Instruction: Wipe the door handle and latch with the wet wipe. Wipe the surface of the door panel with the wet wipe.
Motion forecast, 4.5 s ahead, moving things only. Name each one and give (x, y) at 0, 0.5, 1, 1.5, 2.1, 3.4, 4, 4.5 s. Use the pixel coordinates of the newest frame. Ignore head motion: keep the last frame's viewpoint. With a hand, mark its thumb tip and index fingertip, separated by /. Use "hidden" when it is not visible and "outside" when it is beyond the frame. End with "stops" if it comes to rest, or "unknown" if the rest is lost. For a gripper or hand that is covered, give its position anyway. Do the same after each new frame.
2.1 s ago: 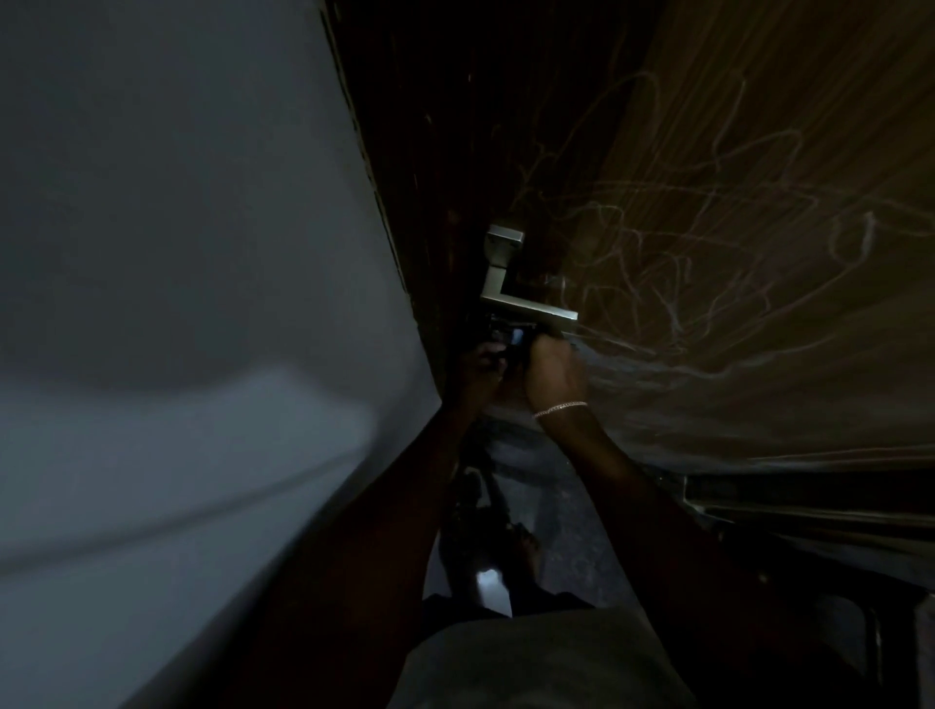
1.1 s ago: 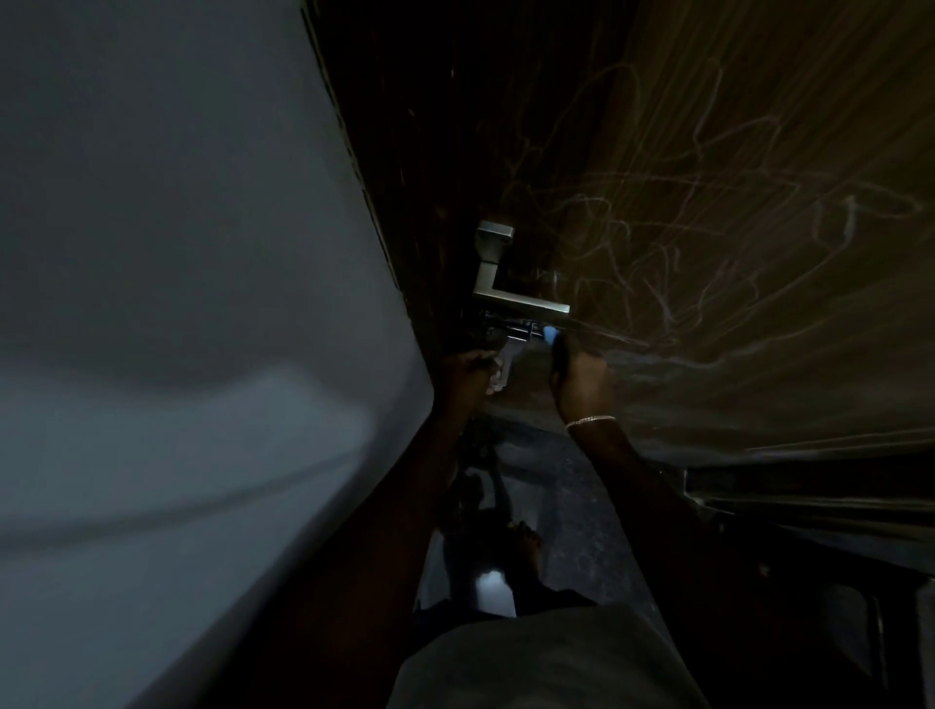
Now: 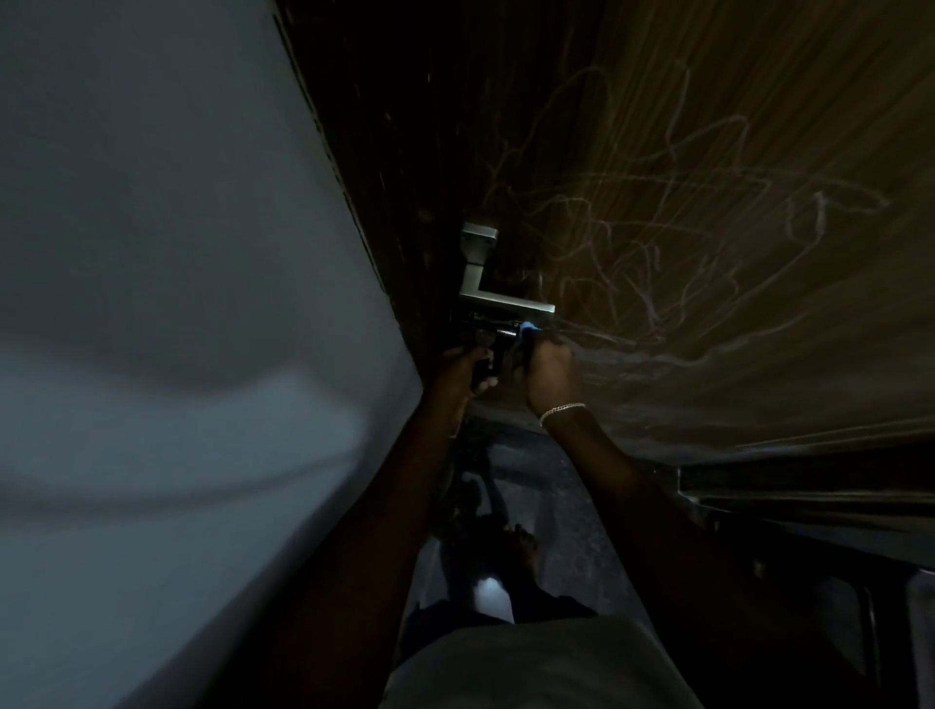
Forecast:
blue wet wipe: (527, 329) (524, 334) (546, 351) (596, 338) (636, 15) (485, 144) (619, 84) (681, 60)
left hand: (485, 351)/(488, 354) (486, 363)/(481, 366) (486, 369)/(478, 364) (504, 364)/(503, 364) (497, 238)/(506, 256) (446, 218)/(466, 227) (454, 226)/(475, 235) (476, 241)/(490, 253)
right hand: (526, 356)/(520, 335) (529, 351)/(526, 332) (558, 358)/(554, 356) (603, 348)/(596, 331) (641, 87)/(641, 44) (492, 178)/(495, 153) (624, 121)/(619, 98) (680, 103)/(674, 78)

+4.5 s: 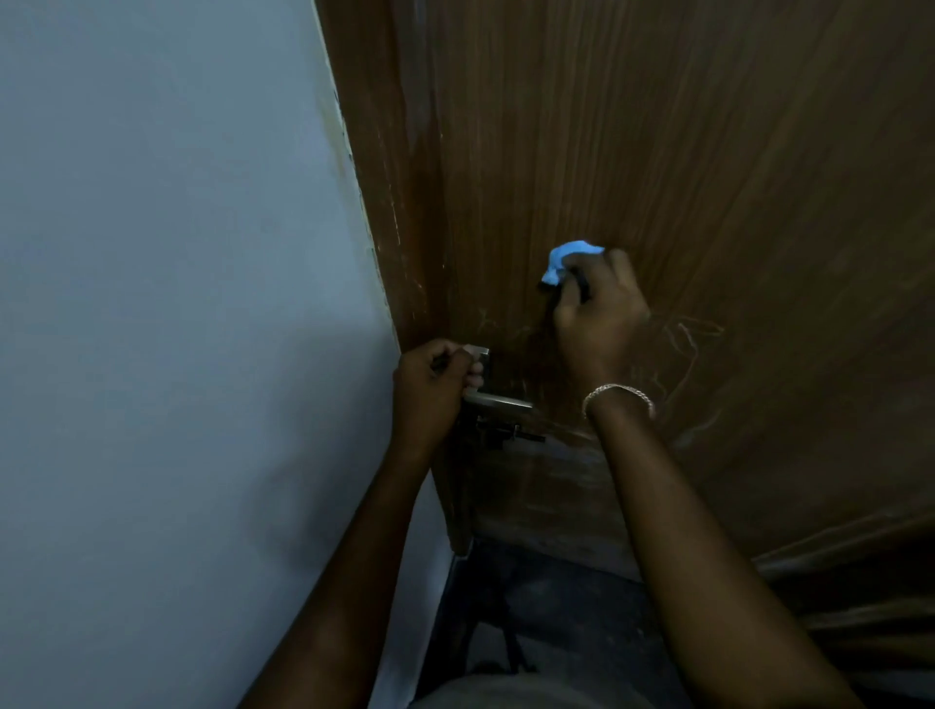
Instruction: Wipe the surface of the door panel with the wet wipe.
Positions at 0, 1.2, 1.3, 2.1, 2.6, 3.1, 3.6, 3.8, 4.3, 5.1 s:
blue wet wipe: (570, 259) (696, 326) (705, 301) (744, 346) (736, 352) (692, 341) (665, 333) (635, 365) (609, 359) (605, 325)
left hand: (465, 349)/(475, 358) (508, 350)/(519, 357) (513, 350)/(525, 357) (532, 349)/(541, 358) (522, 353)/(530, 363) (520, 349)/(530, 358) (515, 349)/(524, 359) (518, 352)/(527, 362) (509, 357)/(518, 367) (487, 355)/(494, 361)
right hand: (573, 278)/(568, 266) (701, 345)/(700, 333) (712, 319)/(714, 308) (745, 359)/(748, 357) (739, 366)/(739, 364) (693, 354)/(693, 351) (666, 349)/(667, 343) (638, 389)/(635, 375) (612, 371)/(609, 368) (602, 338)/(603, 336)

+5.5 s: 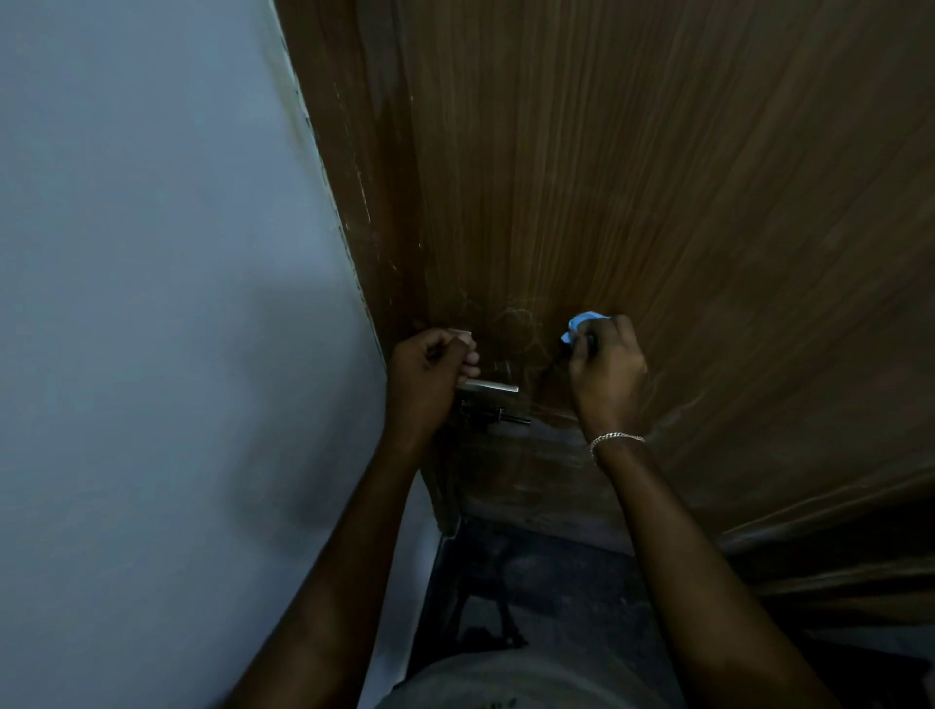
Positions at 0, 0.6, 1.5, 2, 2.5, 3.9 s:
blue wet wipe: (583, 323) (560, 308) (502, 319) (482, 314) (474, 315) (539, 360)
left hand: (462, 338)/(472, 341) (442, 335)/(453, 339) (429, 333)/(442, 339) (425, 336)/(440, 340) (425, 340)/(437, 345) (451, 343)/(460, 350)
right hand: (583, 335)/(580, 334) (558, 319)/(560, 318) (501, 343)/(501, 325) (485, 340)/(487, 320) (480, 340)/(480, 325) (543, 382)/(542, 361)

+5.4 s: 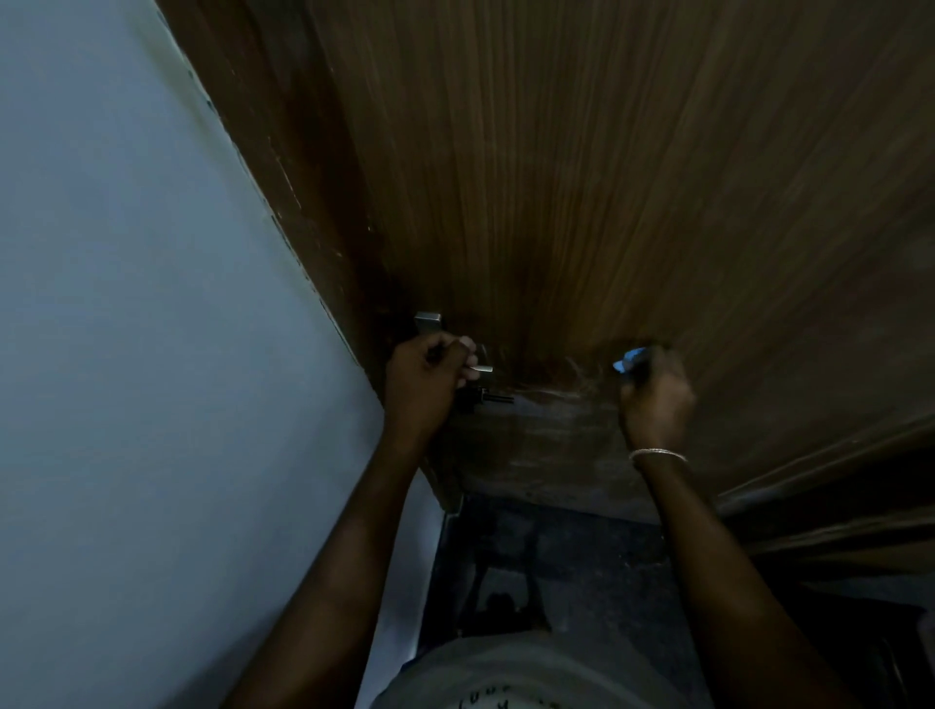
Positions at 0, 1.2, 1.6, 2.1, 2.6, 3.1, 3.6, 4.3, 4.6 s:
blue wet wipe: (630, 360) (587, 363) (578, 347) (585, 351) (540, 360) (511, 369) (511, 368) (470, 353) (467, 352)
left hand: (462, 342)/(472, 350) (479, 359)/(488, 366) (447, 371)/(458, 377) (448, 381)/(455, 391) (451, 374)/(458, 380) (434, 378)/(443, 383) stops
right hand: (632, 376)/(634, 364) (595, 366)/(590, 366) (586, 352)/(582, 349) (595, 360)/(591, 356) (548, 371)/(544, 364) (517, 375)/(516, 368) (513, 370)/(512, 369) (474, 359)/(472, 356) (466, 367)/(472, 353)

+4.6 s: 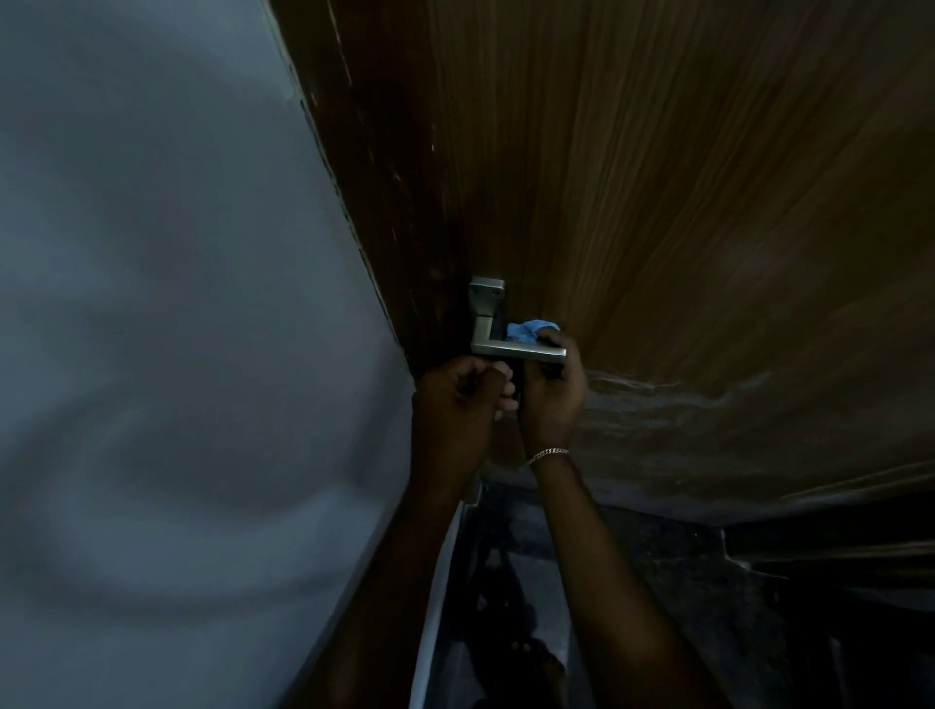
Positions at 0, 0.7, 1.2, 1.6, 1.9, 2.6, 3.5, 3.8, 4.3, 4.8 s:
blue wet wipe: (530, 332) (592, 345) (556, 340) (634, 376) (658, 374) (679, 388) (653, 397) (608, 374) (593, 363) (574, 362)
left hand: (499, 365)/(509, 371) (501, 374)/(512, 381) (500, 377)/(510, 382) (496, 378)/(506, 381) (491, 378)/(502, 382) (497, 383)/(509, 388) (500, 385)/(512, 390) (498, 387)/(511, 391) stops
right hand: (527, 351)/(536, 334) (580, 347)/(597, 347) (561, 357)/(557, 347) (635, 380)/(642, 377) (658, 376)/(663, 373) (684, 393)/(685, 386) (661, 403)/(661, 398) (614, 386)/(613, 374) (599, 376)/(598, 364) (575, 377)/(570, 363)

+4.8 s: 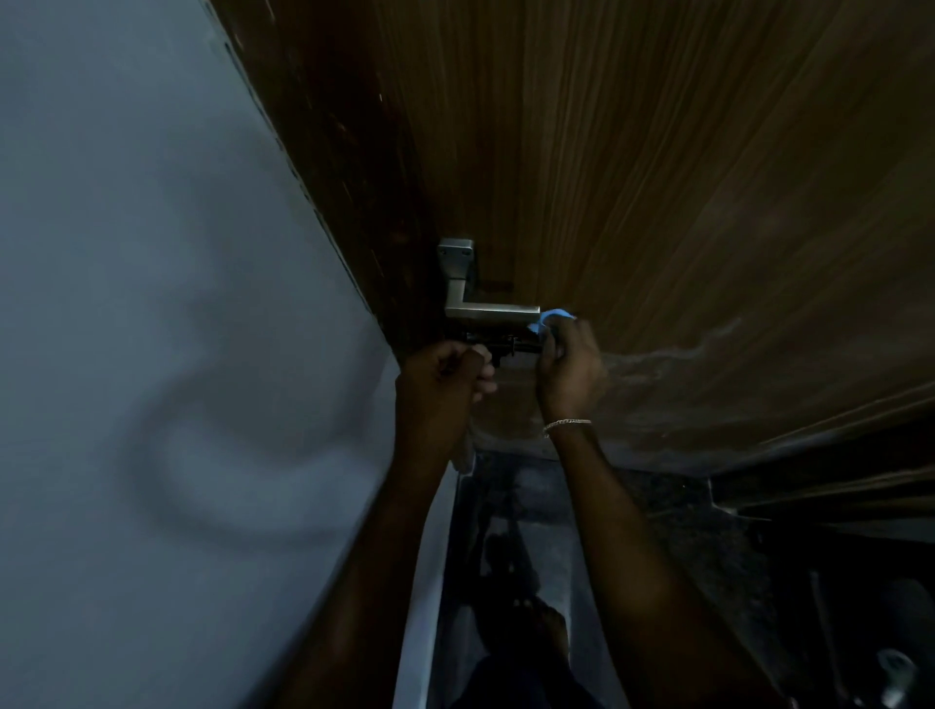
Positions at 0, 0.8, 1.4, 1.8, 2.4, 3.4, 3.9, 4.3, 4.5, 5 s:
blue wet wipe: (551, 320) (534, 306) (471, 328) (488, 331) (512, 336) (652, 353) (691, 338) (656, 352) (614, 353) (468, 545)
left hand: (476, 350)/(483, 356) (479, 354)/(487, 367) (466, 350)/(476, 361) (460, 347)/(469, 355) (452, 349)/(463, 355) (458, 340)/(469, 346) (444, 337)/(457, 343) (456, 356)/(469, 367) (453, 387)/(466, 400) (496, 564)/(474, 534)
right hand: (553, 335)/(548, 321) (532, 326)/(529, 307) (482, 336)/(484, 327) unknown

